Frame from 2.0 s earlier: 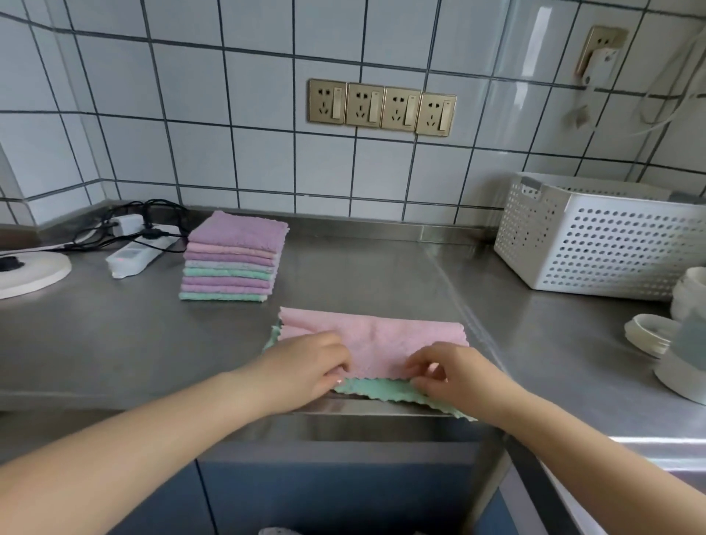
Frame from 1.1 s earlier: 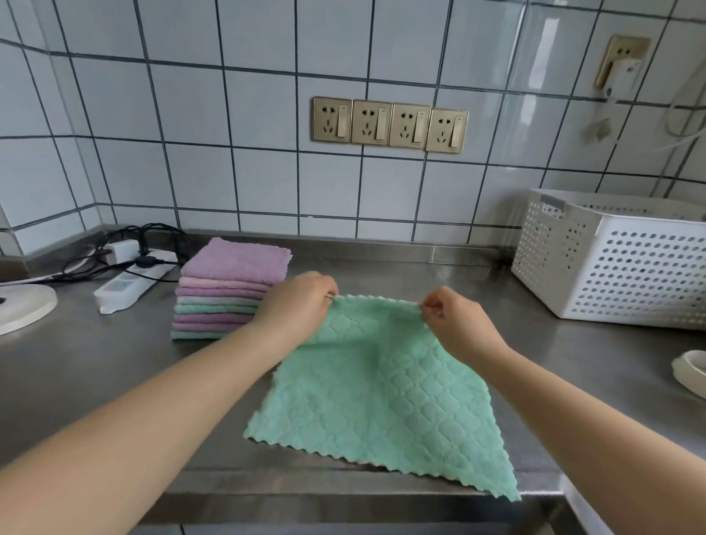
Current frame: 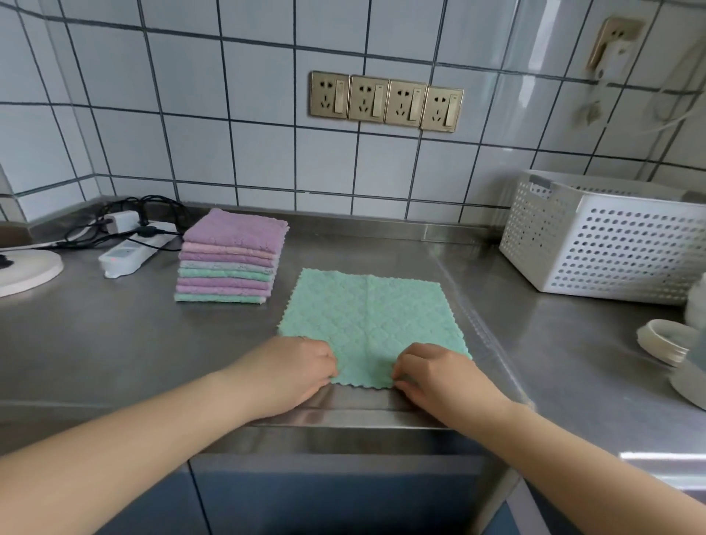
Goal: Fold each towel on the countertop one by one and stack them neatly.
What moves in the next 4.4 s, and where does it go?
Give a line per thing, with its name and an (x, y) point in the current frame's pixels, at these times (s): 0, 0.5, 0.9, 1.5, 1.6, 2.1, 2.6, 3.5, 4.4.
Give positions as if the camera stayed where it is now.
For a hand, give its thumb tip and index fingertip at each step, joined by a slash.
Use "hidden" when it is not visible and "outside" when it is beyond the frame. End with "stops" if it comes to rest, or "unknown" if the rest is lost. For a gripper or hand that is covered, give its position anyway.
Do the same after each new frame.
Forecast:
pink and green towel: (372, 325) (357, 359) (357, 347) (355, 331) (354, 326) (355, 327) (359, 325) (347, 323) (373, 362)
left hand: (325, 379)/(324, 389) (330, 382)/(332, 371) (267, 343)/(270, 329) (284, 307)/(288, 287) (290, 308)/(289, 280) (291, 310)/(287, 286) (344, 318)/(347, 298) (374, 358)/(373, 351) (320, 349)/(329, 357)
right hand: (396, 380)/(396, 379) (405, 414)/(399, 379) (446, 349)/(456, 356) (428, 310)/(412, 303) (427, 305)/(411, 292) (419, 310)/(414, 291) (347, 313)/(343, 302) (356, 299)/(345, 303) (405, 346)/(399, 344)

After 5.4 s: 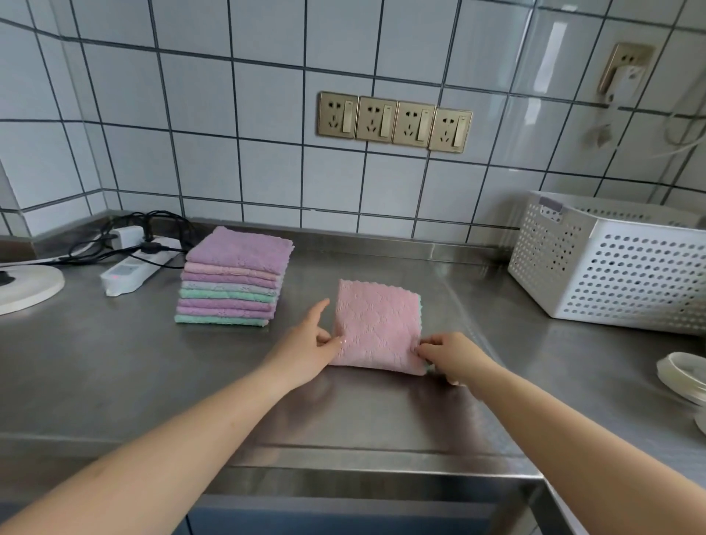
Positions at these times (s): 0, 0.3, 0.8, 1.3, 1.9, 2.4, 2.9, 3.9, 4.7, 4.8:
pink and green towel: (378, 329) (374, 334) (378, 341) (373, 342) (374, 343) (373, 338) (327, 294) (247, 244) (247, 262) (247, 260)
left hand: (345, 337)/(334, 301) (344, 333)/(351, 336) (342, 346)/(353, 344) (370, 338)/(375, 318) (359, 330)/(343, 309) (349, 334)/(352, 305) (297, 267)/(306, 267) (215, 230)/(211, 238) (229, 249)/(225, 235) (227, 248)/(221, 234)
right hand: (418, 350)/(419, 361) (409, 335)/(405, 325) (415, 355)/(418, 367) (373, 329)/(364, 313) (384, 336)/(403, 317) (394, 342)/(403, 310) (356, 273)/(364, 266) (274, 233)/(283, 232) (257, 254)/(276, 245) (261, 251)/(280, 241)

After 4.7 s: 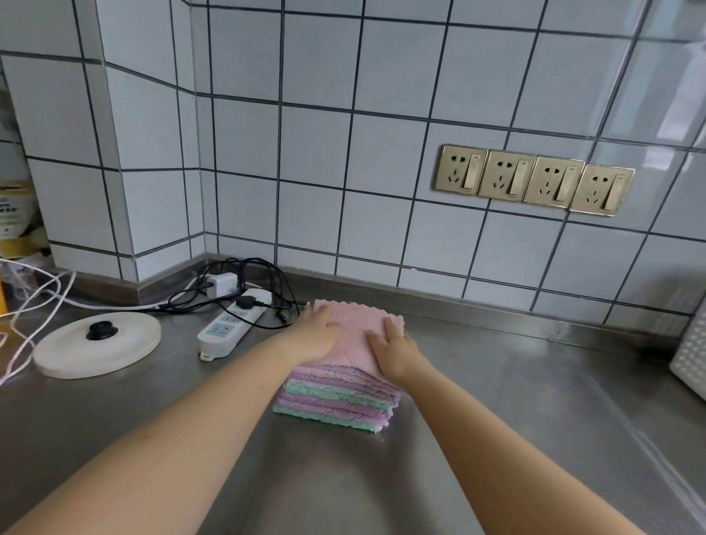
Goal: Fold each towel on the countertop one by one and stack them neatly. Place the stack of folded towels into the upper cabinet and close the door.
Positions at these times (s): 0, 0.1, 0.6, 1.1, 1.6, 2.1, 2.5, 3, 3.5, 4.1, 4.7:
pink and green towel: (353, 335) (354, 334) (353, 326) (353, 332) (359, 320) (396, 333) (371, 334) (225, 329) (111, 519) hidden hidden
stack of folded pastel towels: (342, 377) (342, 377) (350, 361) (352, 344) (357, 328) (400, 334) (373, 333) (208, 325) (78, 534) hidden hidden
left hand: (337, 321)/(329, 300) (335, 320)/(326, 298) (332, 317)/(326, 334) (333, 317)/(324, 333) (338, 304)/(332, 331) (370, 313)/(356, 343) (351, 301)/(338, 341) (174, 309)/(223, 313) (28, 437)/(195, 442) unknown
right hand: (369, 329)/(385, 316) (374, 327)/(391, 312) (385, 324)/(367, 348) (383, 326)/(370, 357) (392, 310)/(376, 335) (445, 304)/(400, 347) (414, 307)/(380, 354) (226, 300)/(274, 347) outside unknown

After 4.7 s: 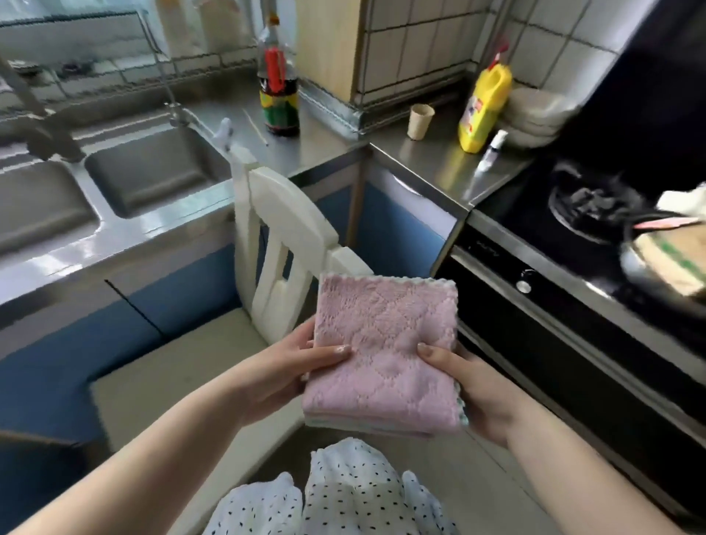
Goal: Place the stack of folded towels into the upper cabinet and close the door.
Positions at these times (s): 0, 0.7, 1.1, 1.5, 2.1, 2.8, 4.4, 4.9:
pink and green towel: (385, 349) outside outside outside outside hidden hidden hidden
stack of folded pastel towels: (384, 359) outside outside outside outside hidden hidden hidden
left hand: (353, 359)/(354, 321) outside/(701, 272) outside outside outside unknown
right hand: (412, 353)/(396, 344) outside outside outside unknown

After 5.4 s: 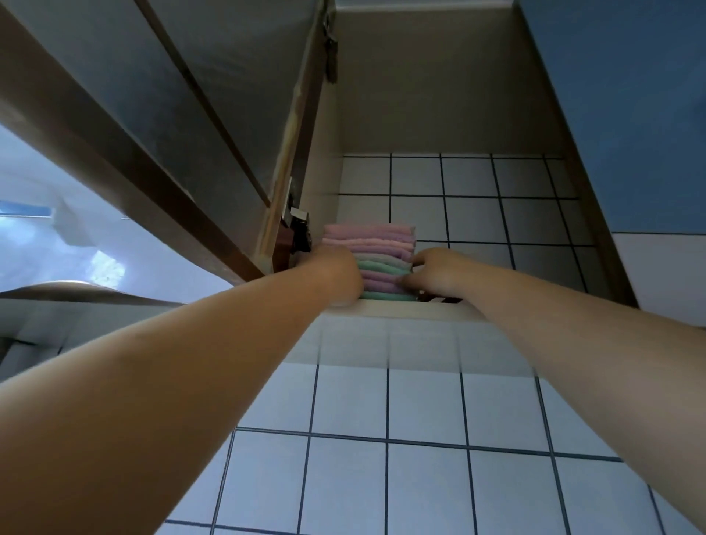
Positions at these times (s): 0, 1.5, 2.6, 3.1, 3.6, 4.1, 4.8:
blue cabinet door: (182, 121) (182, 121) (281, 67) (412, 49) (434, 105) (410, 158) (408, 160)
left hand: (347, 276)/(338, 275) (352, 396)/(349, 377) (76, 223)/(39, 80) (333, 292)/(308, 104) (484, 388)/(492, 296) (483, 385)/(490, 285) (470, 407)/(470, 308)
right hand: (395, 281)/(402, 277) (440, 377)/(414, 332) outside (387, 355)/(299, 120) (575, 398)/(569, 246) (515, 393)/(528, 288) (505, 394)/(525, 295)

